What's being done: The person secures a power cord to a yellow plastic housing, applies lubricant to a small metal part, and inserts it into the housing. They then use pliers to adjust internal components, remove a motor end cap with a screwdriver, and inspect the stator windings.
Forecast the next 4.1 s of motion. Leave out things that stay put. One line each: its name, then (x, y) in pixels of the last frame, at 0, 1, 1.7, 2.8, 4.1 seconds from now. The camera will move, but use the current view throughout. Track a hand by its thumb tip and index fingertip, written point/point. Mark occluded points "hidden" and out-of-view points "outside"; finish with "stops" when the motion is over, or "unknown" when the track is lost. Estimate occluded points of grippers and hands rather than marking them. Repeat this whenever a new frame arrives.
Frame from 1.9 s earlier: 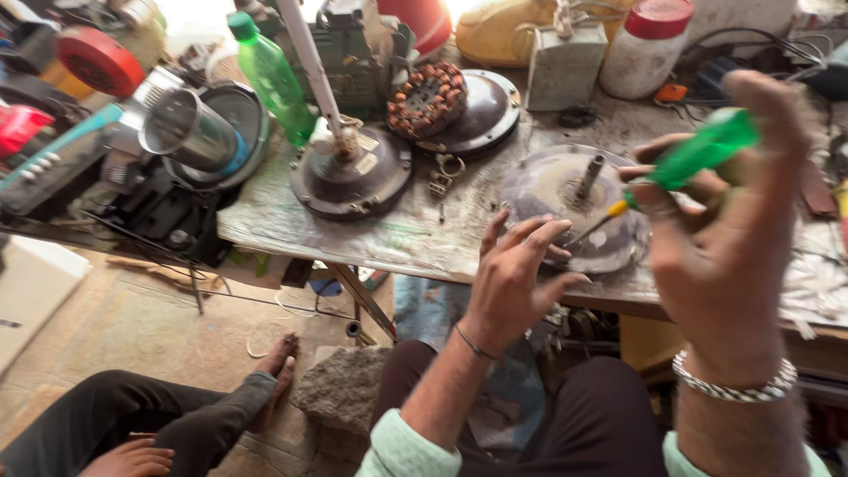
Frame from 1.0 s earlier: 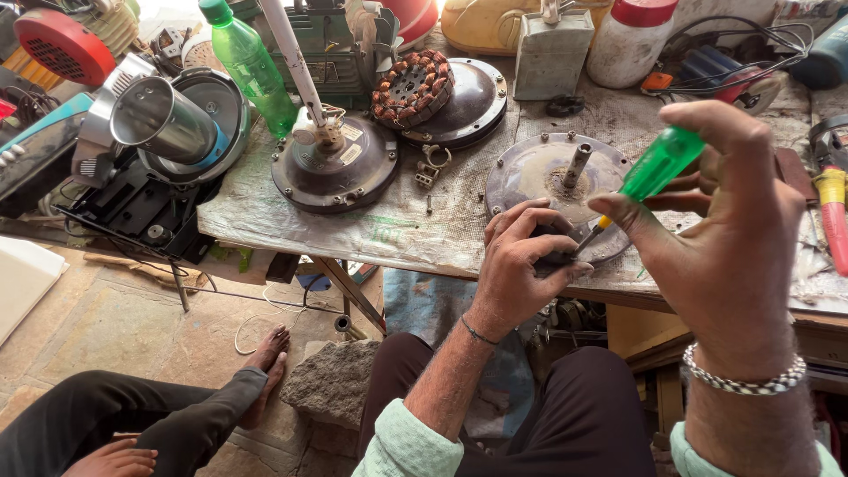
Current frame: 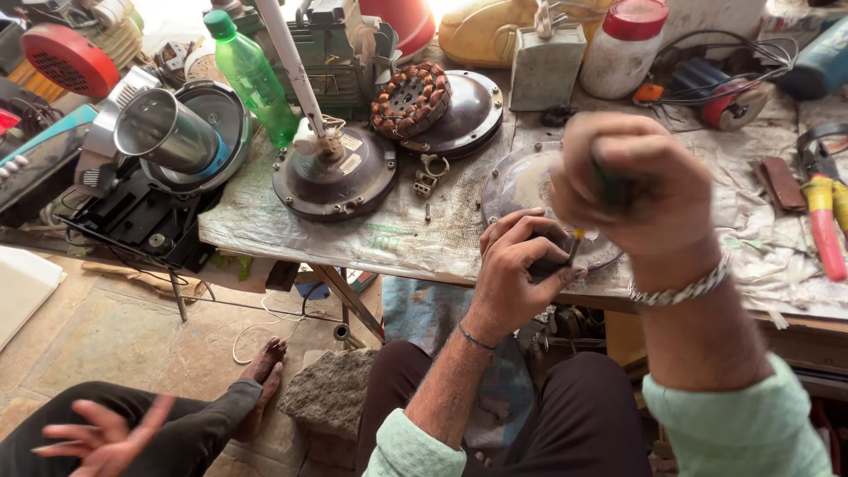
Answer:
green-handled screwdriver: (591, 209) (604, 190) (624, 198) (629, 189) (639, 191)
small metal screw: (568, 259) (573, 263) (579, 265) hidden (587, 270)
left hand: (571, 275)/(563, 264) (566, 276)/(567, 259) (572, 268)/(565, 261) (602, 236)/(603, 220) (564, 267)/(587, 230)
right hand: (637, 144)/(632, 203) (588, 167)/(613, 113) (592, 188)/(642, 123) (583, 199)/(635, 114) (604, 183)/(665, 115)

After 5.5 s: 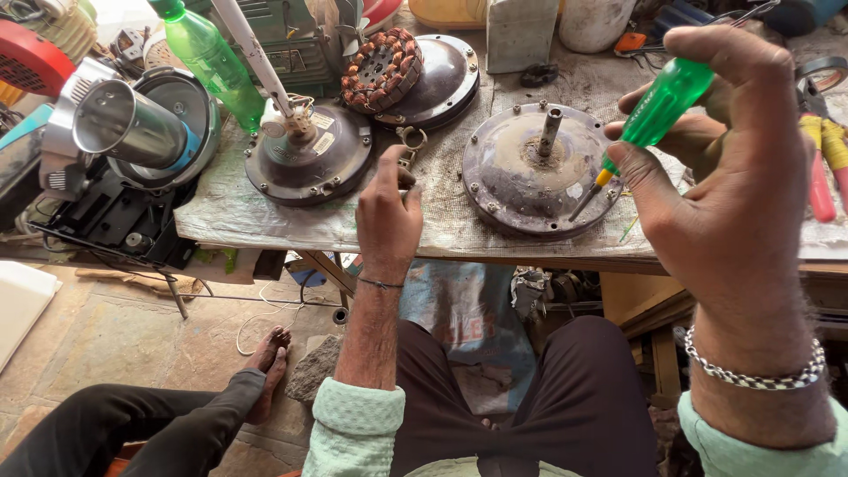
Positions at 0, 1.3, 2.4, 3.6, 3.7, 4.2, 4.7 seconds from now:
green-handled screwdriver: (639, 135) (592, 134) (575, 148) (590, 143) (605, 153) (652, 165) (589, 151)
small metal screw: (554, 227) (540, 222) (547, 219) (564, 221) (564, 219) (576, 216) (569, 218)
left hand: (417, 189)/(400, 145) (589, 235)/(552, 204) (570, 226)/(551, 213) (559, 228)/(550, 220) stops
right hand: (619, 142)/(683, 72) (582, 134)/(624, 65) (542, 153)/(579, 81) (630, 50)/(598, 80) (646, 60)/(617, 91) (590, 144)/(613, 150) (596, 84)/(574, 84)

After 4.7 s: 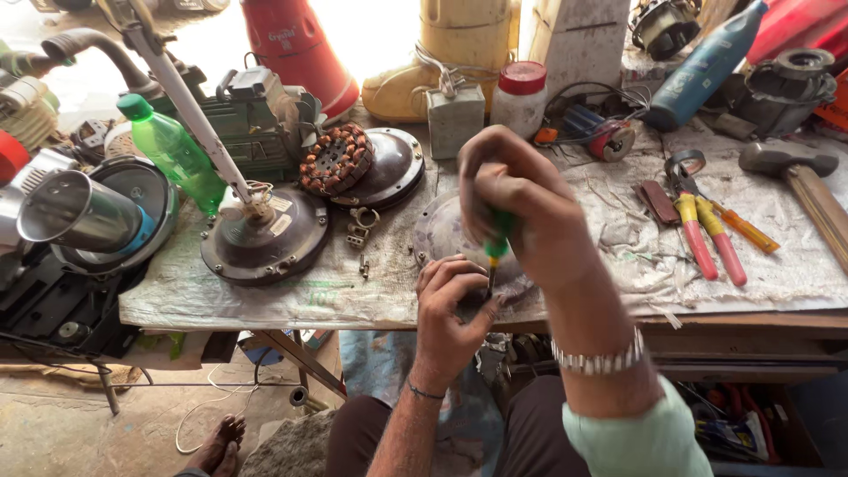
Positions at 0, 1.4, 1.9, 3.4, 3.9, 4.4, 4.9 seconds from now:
green-handled screwdriver: (497, 240) (509, 229) (516, 229) (519, 225) (618, 199) (629, 217) (589, 224)
small metal screw: (489, 294) (486, 293) (487, 293) (483, 294) (485, 295) (367, 261) (356, 269)
left hand: (495, 299)/(485, 289) (494, 301)/(486, 290) (492, 302)/(485, 287) (489, 304)/(488, 287) (489, 299)/(486, 290) (372, 261)/(371, 244) (360, 274)/(351, 258)
right hand: (495, 190)/(479, 190) (506, 164)/(504, 163) (479, 238)/(498, 170) (493, 239)/(510, 170) (589, 209)/(649, 163) (618, 214)/(670, 211) (596, 225)/(612, 223)

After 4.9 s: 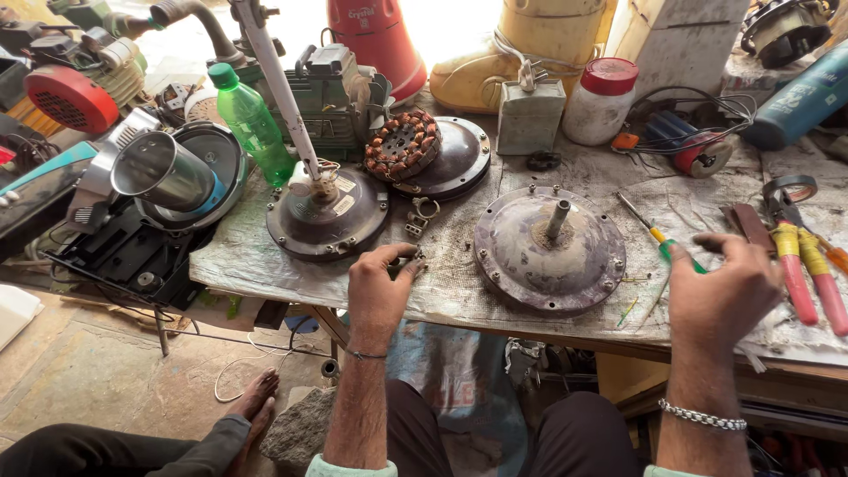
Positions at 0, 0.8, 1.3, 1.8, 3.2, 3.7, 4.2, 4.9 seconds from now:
green-handled screwdriver: (662, 242) (659, 254) (659, 254) (659, 254) (669, 225) (652, 273) stops
round domed motor end cap: (550, 248) (560, 246) (544, 170) (545, 190) (563, 312) (572, 313) (556, 289) (544, 258)
hammer with wooden handle: outside outside outside outside outside outside outside (816, 432)
left hand: (420, 265)/(412, 249) (559, 222)/(571, 190) (558, 173)/(553, 155) (565, 189)/(551, 178) (602, 235)/(576, 227) (605, 242)/(572, 234) (591, 255)/(494, 220) (593, 238)/(504, 171)
right hand: (681, 247)/(701, 247) (462, 417)/(476, 415) unknown

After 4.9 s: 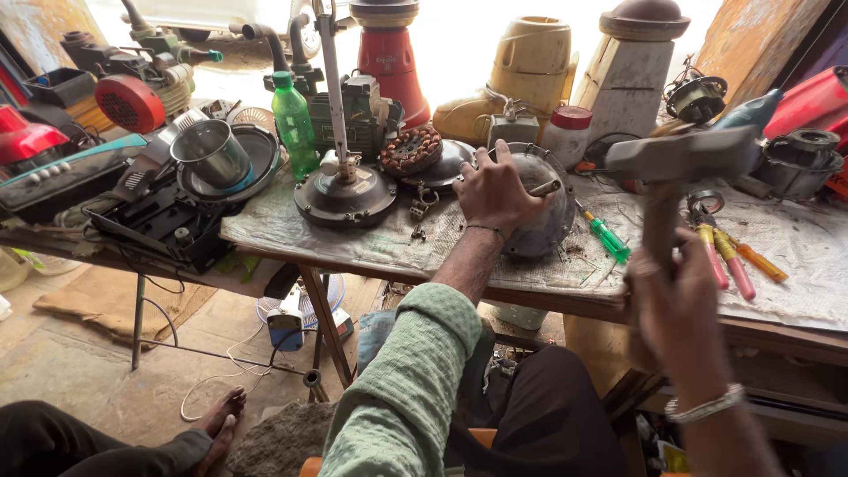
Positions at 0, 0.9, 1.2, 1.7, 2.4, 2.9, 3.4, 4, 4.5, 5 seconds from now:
round domed motor end cap: (521, 199) (514, 182) (527, 195) (530, 230) (533, 232) (533, 230) (540, 204) (543, 210) (547, 201) (576, 186)
hammer with wooden handle: (665, 205) (731, 224) (612, 222) (723, 209) (794, 253) stops
left hand: (556, 190)/(494, 146) (541, 183)/(492, 124) (563, 183)/(508, 130) (554, 206)/(503, 204) (562, 179)/(499, 191) (564, 178)/(506, 189) (559, 180)/(502, 169) (569, 180)/(504, 166) (567, 180)/(502, 161) (607, 110)/(550, 134)
right hand: (635, 253)/(650, 240) (641, 256)/(662, 247) (598, 259)/(609, 249) (711, 235)/(746, 209) (572, 261)/(606, 194) (534, 282)/(577, 209) (539, 247)/(585, 181) (532, 254)/(601, 183) (550, 243)/(607, 174) (599, 200)/(620, 179)

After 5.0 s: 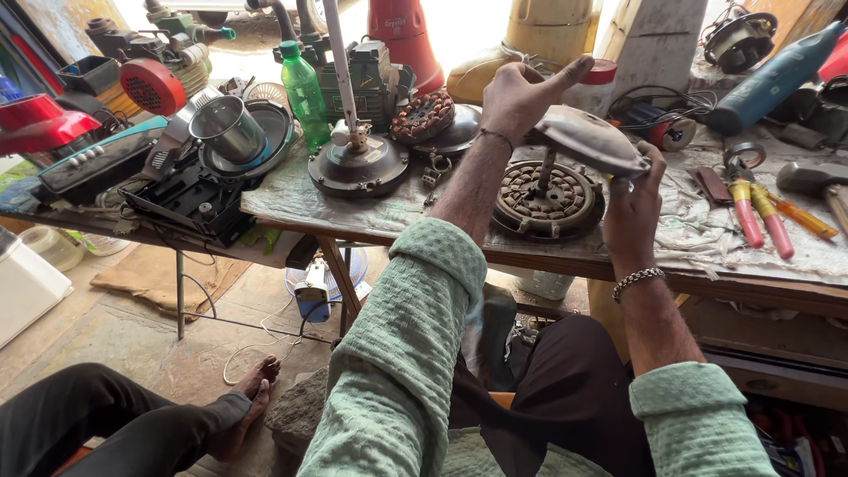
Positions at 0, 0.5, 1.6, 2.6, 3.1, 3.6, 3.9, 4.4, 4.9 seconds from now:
round domed motor end cap: (590, 140) (653, 121) (675, 172) (697, 182) stops
left hand: (617, 50)/(560, 85) (630, 37)/(622, 27) (512, 189)/(517, 174) (519, 203)/(511, 168) (503, 190)/(506, 160) (504, 194)/(503, 166) (499, 197)/(505, 172) (501, 196)/(502, 166) (506, 196)/(508, 174)
right hand: (612, 153)/(638, 129) (696, 147)/(662, 157) (699, 148)/(688, 167) (622, 170)/(631, 163) (579, 174)/(580, 182) (585, 176)/(566, 193) (535, 216)/(529, 204) (526, 238)/(530, 206) (554, 241)/(560, 199)

